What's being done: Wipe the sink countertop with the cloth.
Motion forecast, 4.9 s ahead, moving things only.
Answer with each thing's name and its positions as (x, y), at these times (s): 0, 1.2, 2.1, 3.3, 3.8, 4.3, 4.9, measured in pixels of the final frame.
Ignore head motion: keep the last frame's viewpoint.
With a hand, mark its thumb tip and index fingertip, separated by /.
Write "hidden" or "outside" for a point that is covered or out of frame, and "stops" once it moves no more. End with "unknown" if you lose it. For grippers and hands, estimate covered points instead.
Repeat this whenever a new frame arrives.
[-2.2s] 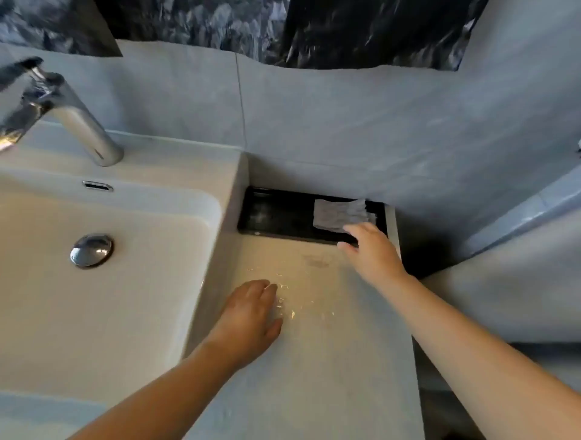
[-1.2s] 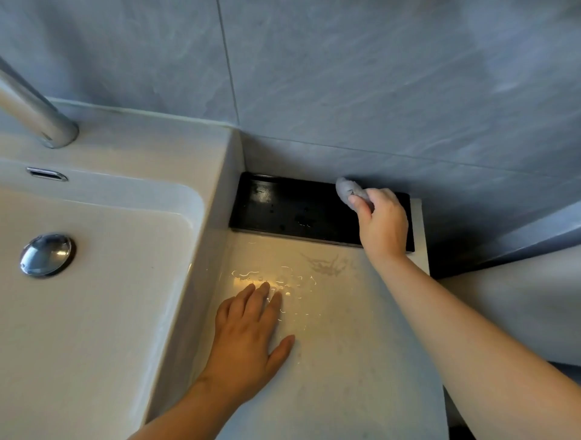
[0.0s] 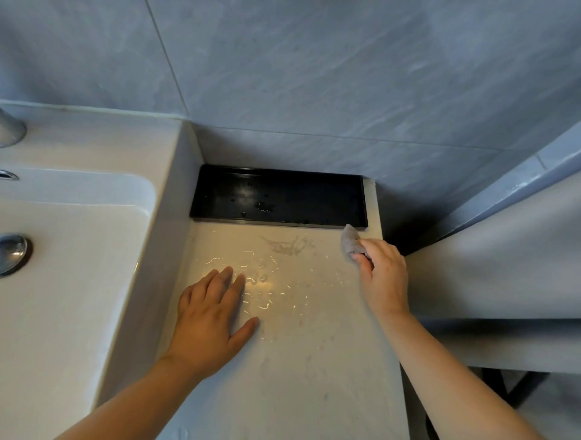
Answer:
gray cloth: (353, 243) (315, 249) (288, 239) (268, 235) (257, 282) (278, 342) (247, 236)
left hand: (256, 313)/(241, 280) (254, 314)/(241, 275) (232, 341)/(207, 306) (230, 346)/(204, 299) (218, 378)/(187, 340) (216, 403)/(176, 343) (220, 383)/(185, 353)
right hand: (356, 254)/(353, 249) (325, 255)/(320, 246) (298, 243)/(293, 231) (275, 241)/(273, 227) (267, 286)/(260, 272) (277, 313)/(270, 318) (254, 241)/(250, 229)

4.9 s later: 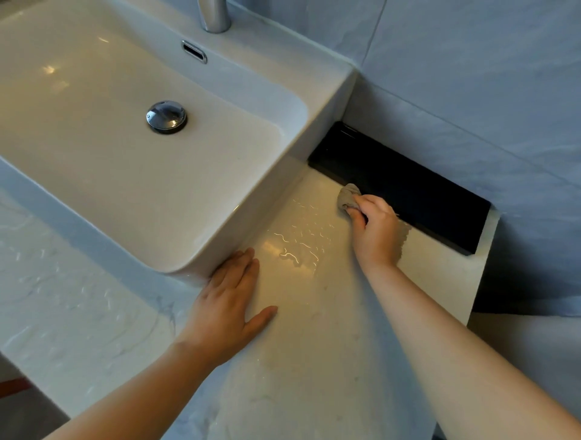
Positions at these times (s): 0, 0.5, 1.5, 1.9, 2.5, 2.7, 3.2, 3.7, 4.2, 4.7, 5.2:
gray cloth: (350, 200) (326, 235) (311, 206) (298, 252) (318, 170) (309, 171) (285, 204) (244, 269) (261, 238) (239, 313) (298, 257)
left hand: (275, 306)/(253, 267) (280, 312)/(254, 263) (280, 313)/(254, 264) (276, 310)/(252, 266) (251, 330)/(239, 282) (252, 329)/(240, 283) (249, 328)/(239, 284) (206, 346)/(197, 300) (204, 351)/(197, 301) (199, 356)/(196, 303) (199, 353)/(197, 307)
right hand: (354, 207)/(354, 196) (333, 246)/(330, 230) (317, 214)/(313, 204) (307, 259)/(300, 249) (323, 174)/(320, 172) (314, 178)/(313, 173) (292, 210)/(286, 208) (254, 277)/(246, 271) (267, 251)/(265, 244) (253, 322)/(246, 308) (308, 268)/(303, 262)

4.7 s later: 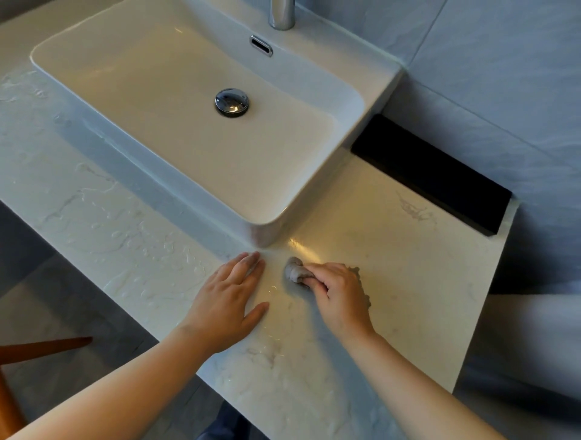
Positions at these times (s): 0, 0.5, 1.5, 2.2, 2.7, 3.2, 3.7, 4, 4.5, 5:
gray cloth: (298, 271) (345, 229) (388, 254) (423, 308) (407, 301) (456, 356) (434, 329) (406, 375) (439, 352) (382, 384)
left hand: (268, 302)/(259, 262) (269, 299)/(260, 266) (314, 316)/(317, 280) (318, 339)/(308, 286) (325, 352)/(317, 279) (355, 400)/(346, 307) (348, 389)/(347, 306) (354, 390)/(348, 306) (327, 426)/(307, 337) (312, 414)/(298, 336)
right hand: (311, 278)/(303, 268) (354, 239)/(349, 233) (400, 264)/(397, 252) (433, 301)/(427, 288) (414, 316)/(414, 300) (467, 342)/(458, 339) (440, 343)/(441, 327) (414, 392)/(414, 373) (447, 357)/(442, 346) (386, 401)/(389, 379)

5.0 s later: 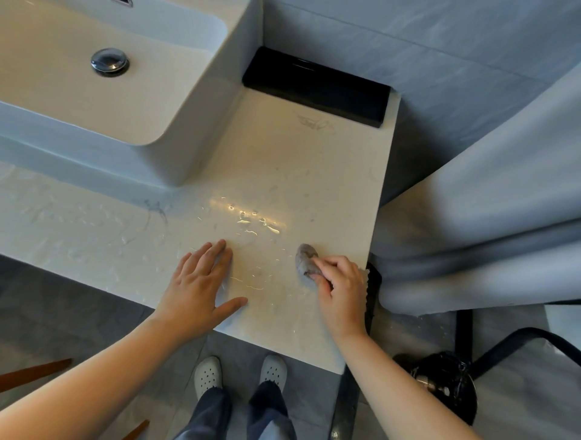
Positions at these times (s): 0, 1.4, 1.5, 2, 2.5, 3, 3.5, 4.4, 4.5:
gray cloth: (309, 263) (316, 241) (316, 236) (290, 232) (282, 196) (243, 237) (245, 178) (219, 166) (216, 167)
left hand: (247, 297)/(228, 248) (235, 292)/(228, 253) (235, 292)/(228, 253) (231, 288)/(229, 250) (183, 279)/(183, 254) (170, 275)/(163, 242) (171, 279)/(163, 239) (142, 278)/(129, 236) (142, 277)/(130, 236)
right hand: (315, 275)/(313, 257) (314, 213)/(321, 201) (325, 209)/(343, 193) (293, 242)/(298, 233) (284, 198)/(292, 187) (246, 243)/(252, 232) (250, 178)/(256, 169) (222, 166)/(229, 164) (220, 170)/(226, 170)

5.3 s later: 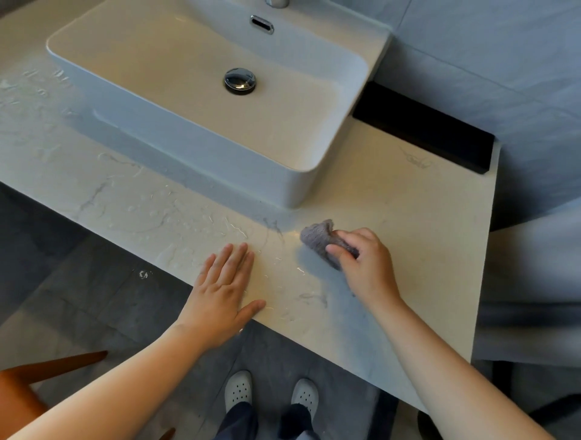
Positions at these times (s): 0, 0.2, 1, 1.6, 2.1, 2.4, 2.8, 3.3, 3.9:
gray cloth: (323, 241) (379, 237) (408, 315) (438, 348) (415, 389) (456, 353) (409, 347) (406, 362) (364, 331)
left hand: (264, 298)/(250, 252) (269, 298)/(250, 246) (334, 366)/(324, 319) (338, 370)/(324, 318) (334, 372)/(324, 316) (335, 373)/(325, 316) (337, 373)/(326, 315) (302, 360)/(286, 309) (278, 343)/(265, 284)
right hand: (330, 245)/(332, 233) (383, 240)/(388, 227) (415, 321)/(419, 304) (442, 359)/(451, 344) (421, 403)/(428, 385) (463, 364)/(468, 351) (413, 356)/(421, 341) (411, 368)/(413, 353) (368, 341)/(375, 324)

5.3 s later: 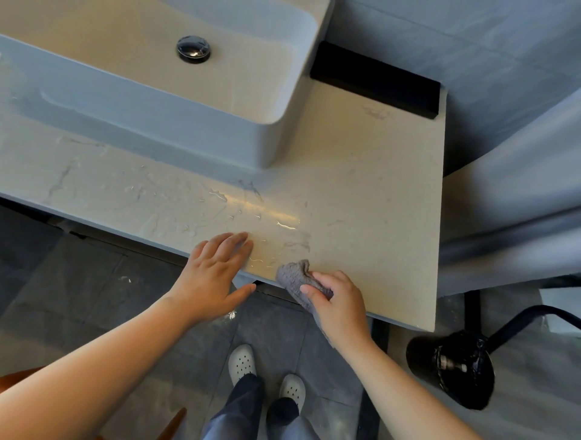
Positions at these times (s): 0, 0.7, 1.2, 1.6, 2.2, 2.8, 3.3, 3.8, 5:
gray cloth: (300, 282) (325, 203) (286, 266) (324, 218) (323, 172) (298, 206) (305, 231) (257, 270) (229, 258)
left hand: (254, 284)/(247, 245) (259, 285)/(248, 246) (241, 263)/(222, 234) (247, 268)/(220, 236) (252, 252)/(226, 233) (238, 259)/(224, 233) (222, 280)/(221, 239) (195, 267)/(191, 234) (180, 268)/(175, 219)
right hand: (305, 283)/(308, 269) (326, 211)/(332, 200) (289, 271)/(291, 257) (319, 202)/(317, 200) (316, 203)/(328, 175) (304, 219)/(304, 206) (305, 238)/(306, 225) (257, 283)/(257, 267) (235, 265)/(231, 253)

